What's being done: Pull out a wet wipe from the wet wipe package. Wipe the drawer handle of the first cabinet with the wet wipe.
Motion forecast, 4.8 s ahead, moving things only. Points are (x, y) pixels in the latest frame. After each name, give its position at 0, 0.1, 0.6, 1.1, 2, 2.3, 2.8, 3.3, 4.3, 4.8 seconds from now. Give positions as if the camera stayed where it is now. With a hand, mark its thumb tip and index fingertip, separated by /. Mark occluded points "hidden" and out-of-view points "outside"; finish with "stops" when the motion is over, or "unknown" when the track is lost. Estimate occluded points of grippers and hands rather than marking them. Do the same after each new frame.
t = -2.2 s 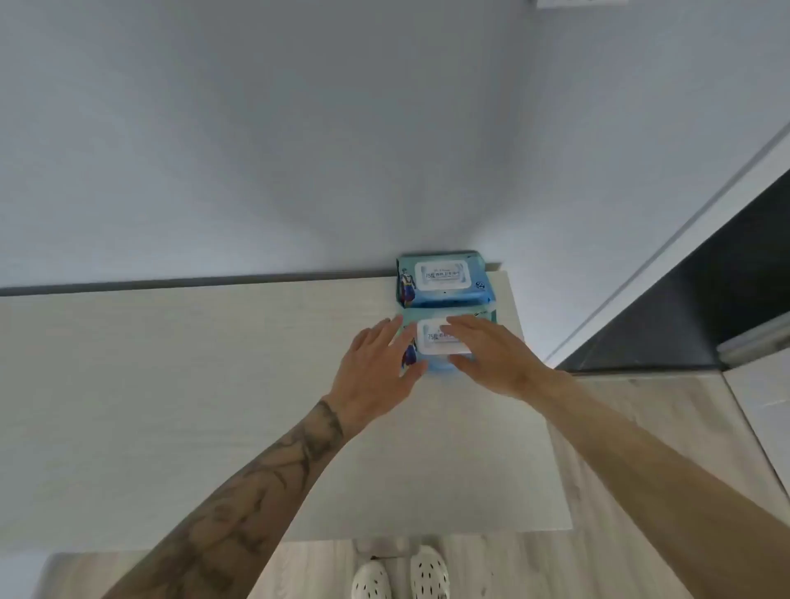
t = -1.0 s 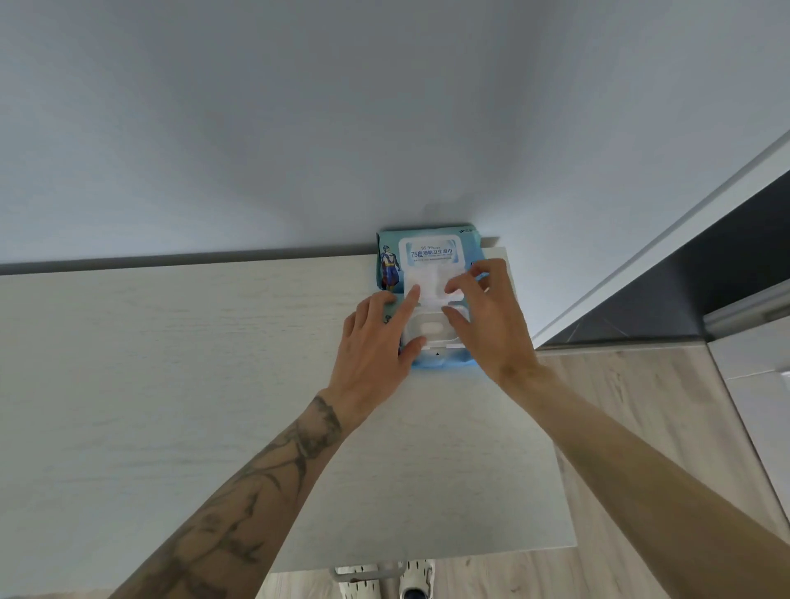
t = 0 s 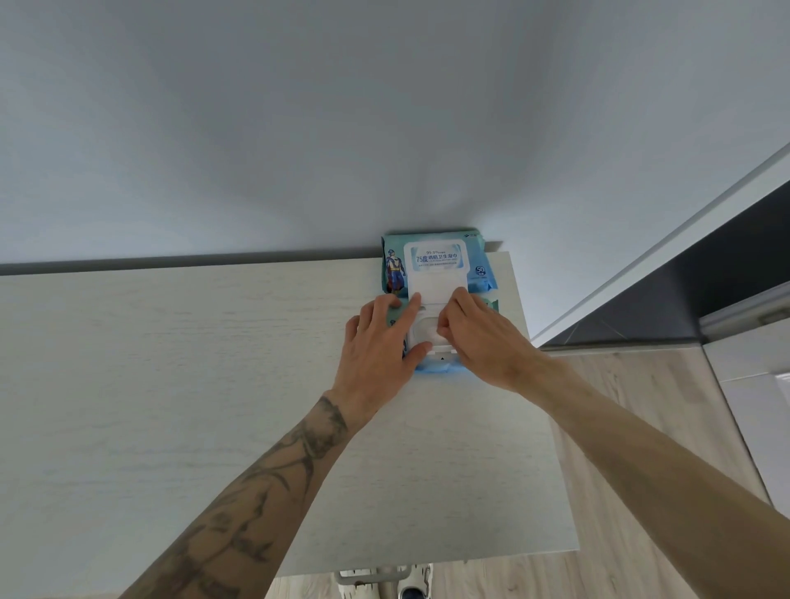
white wet wipe: hidden hidden (434, 329) (457, 289) (448, 317) (425, 383) outside outside (399, 570) (401, 581)
left hand: (426, 340)/(409, 292) (426, 340)/(409, 292) (426, 342)/(409, 291) (428, 327)/(399, 280) (403, 364)/(404, 343) (337, 446)/(340, 412) outside/(265, 595) (291, 573)/(275, 545) (297, 548)/(271, 538) (301, 545)/(275, 542)
right hand: (446, 327)/(444, 318) (445, 329)/(443, 320) (444, 323)/(449, 321) (485, 285)/(491, 290) (470, 313)/(475, 314) (446, 391)/(460, 390) outside outside (416, 575)/(413, 579) (405, 576)/(404, 581)

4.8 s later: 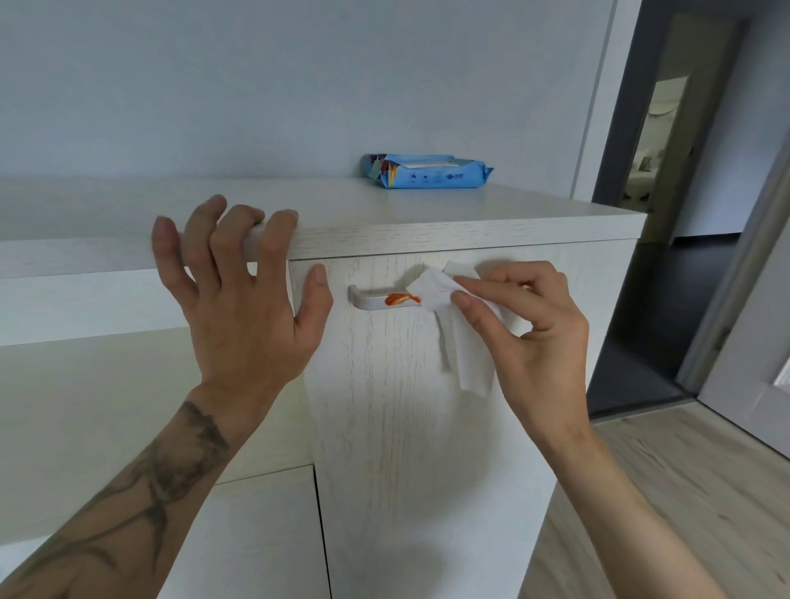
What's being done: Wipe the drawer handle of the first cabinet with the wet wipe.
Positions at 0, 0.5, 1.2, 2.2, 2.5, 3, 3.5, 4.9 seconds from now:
white wet wipe: (459, 315) (428, 304) (440, 301) (388, 304) (380, 305) (439, 302) (383, 306) (346, 296)
right hand: (462, 302)/(461, 280) (439, 294)/(436, 282) (443, 269)/(437, 253) (401, 301)/(400, 291) (394, 301)/(390, 293) (448, 299)/(445, 289) (397, 301)/(394, 291) (360, 291)/(358, 294)

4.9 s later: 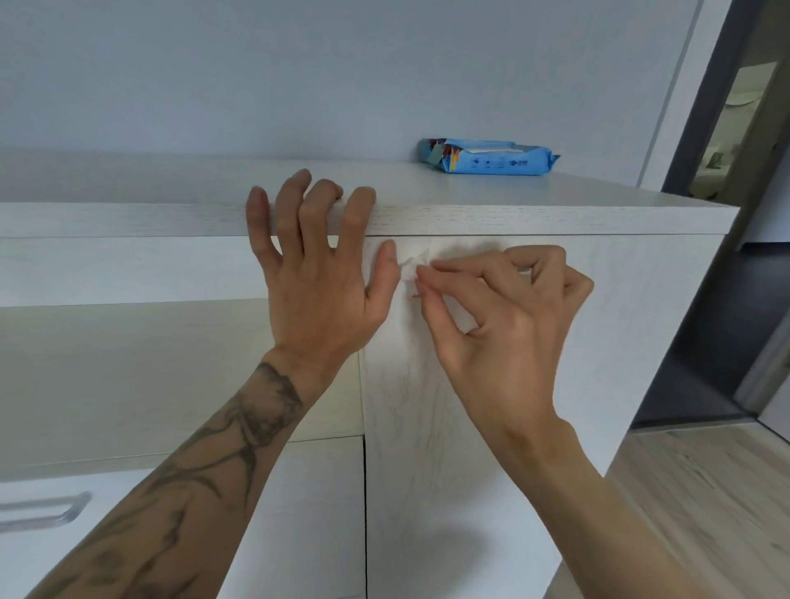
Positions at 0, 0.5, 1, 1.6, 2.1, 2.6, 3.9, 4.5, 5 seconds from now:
white wet wipe: (417, 274) (439, 287) (418, 269) (424, 286) (550, 300) (516, 304) (531, 293) (515, 269) (422, 321)
left hand: (375, 233)/(350, 192) (367, 233)/(352, 193) (370, 233)/(353, 193) (369, 234)/(352, 194) (362, 231)/(346, 191) (363, 232)/(346, 191) (368, 230)/(346, 191) (366, 231)/(348, 192) (355, 237)/(344, 182)
right hand: (431, 270)/(429, 273) (425, 262)/(424, 275) (430, 274)/(433, 282) (417, 279)/(412, 274) (569, 276)/(574, 261) (544, 290)/(544, 267) (540, 294)/(547, 270) (525, 292)/(528, 276) (432, 315)/(433, 297)

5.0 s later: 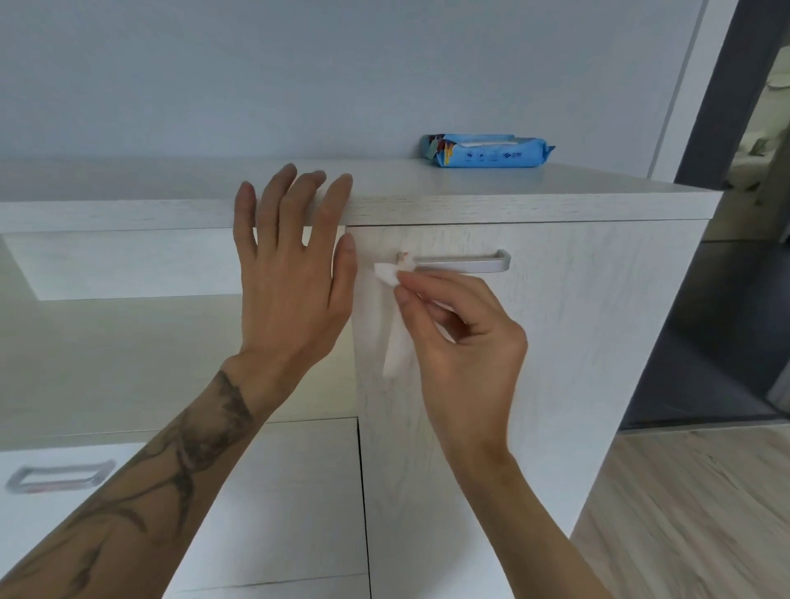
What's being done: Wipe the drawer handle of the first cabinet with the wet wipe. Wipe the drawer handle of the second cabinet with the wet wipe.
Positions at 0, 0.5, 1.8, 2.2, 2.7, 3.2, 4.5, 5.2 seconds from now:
white wet wipe: (395, 303) (292, 417) (46, 502) (61, 488) (51, 497) (48, 495) (64, 498) (27, 498)
left hand: (336, 227)/(328, 177) (221, 384)/(216, 339) outside outside outside (5, 455)/outside outside outside
right hand: (405, 297)/(405, 280) (297, 393)/(299, 364) (64, 496)/(57, 497) (78, 494)/(73, 482) (69, 498)/(63, 486) (61, 493)/(61, 483) (79, 492)/(68, 484) (35, 491)/(31, 483)

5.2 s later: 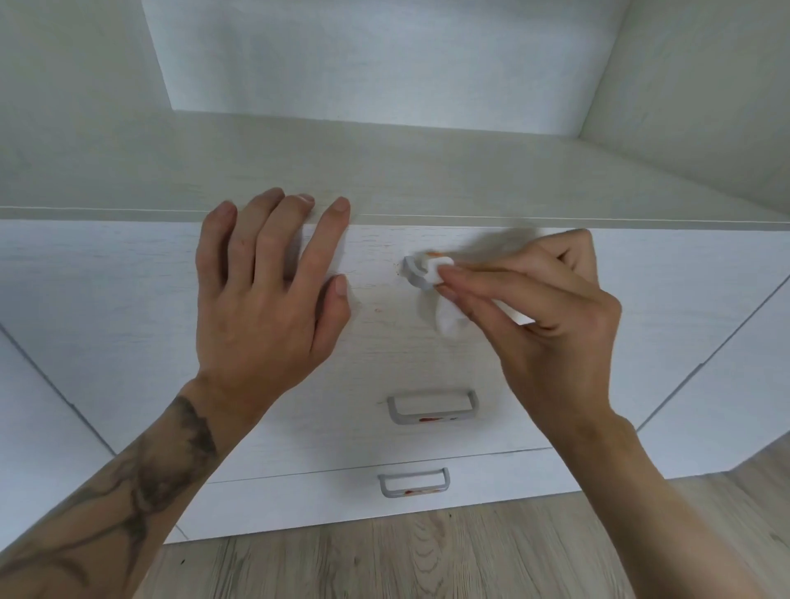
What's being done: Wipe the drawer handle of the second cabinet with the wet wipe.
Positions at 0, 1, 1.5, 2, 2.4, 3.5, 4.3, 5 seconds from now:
white wet wipe: (444, 294) (482, 277) (423, 289) (406, 278) (431, 285) (411, 287) (417, 274) (429, 287)
right hand: (453, 286)/(455, 271) (505, 269)/(507, 263) (435, 286)/(434, 282) (427, 279)/(425, 282) (456, 283)/(455, 281) (414, 277)/(416, 266) (414, 265)/(420, 276) (410, 260)/(411, 278)

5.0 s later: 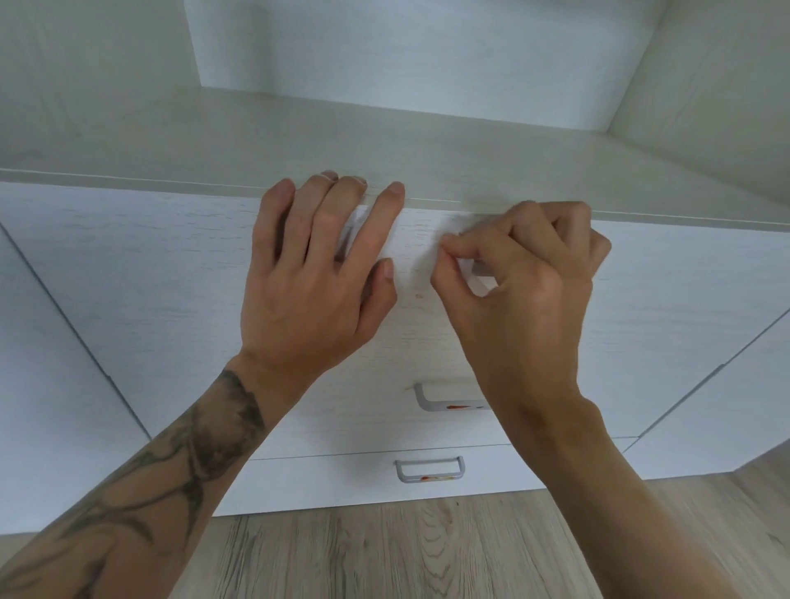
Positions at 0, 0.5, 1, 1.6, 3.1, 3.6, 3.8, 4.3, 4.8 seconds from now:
white wet wipe: (476, 274) (466, 253) (549, 293) (558, 290) (508, 401) (486, 390) (474, 389) (471, 390) (452, 393)
left hand: (367, 244)/(361, 178) (365, 244)/(359, 179) (361, 247)/(356, 179) (362, 244)/(352, 176) (349, 339)/(355, 281) (356, 372)/(352, 330) stops
right hand: (459, 247)/(460, 265) (466, 262)/(468, 258) (589, 272)/(592, 260) (580, 286)/(599, 268) (522, 403)/(519, 389) (492, 415)/(497, 395) (483, 410)/(484, 395) (487, 405)/(487, 392) (464, 404)/(464, 395)

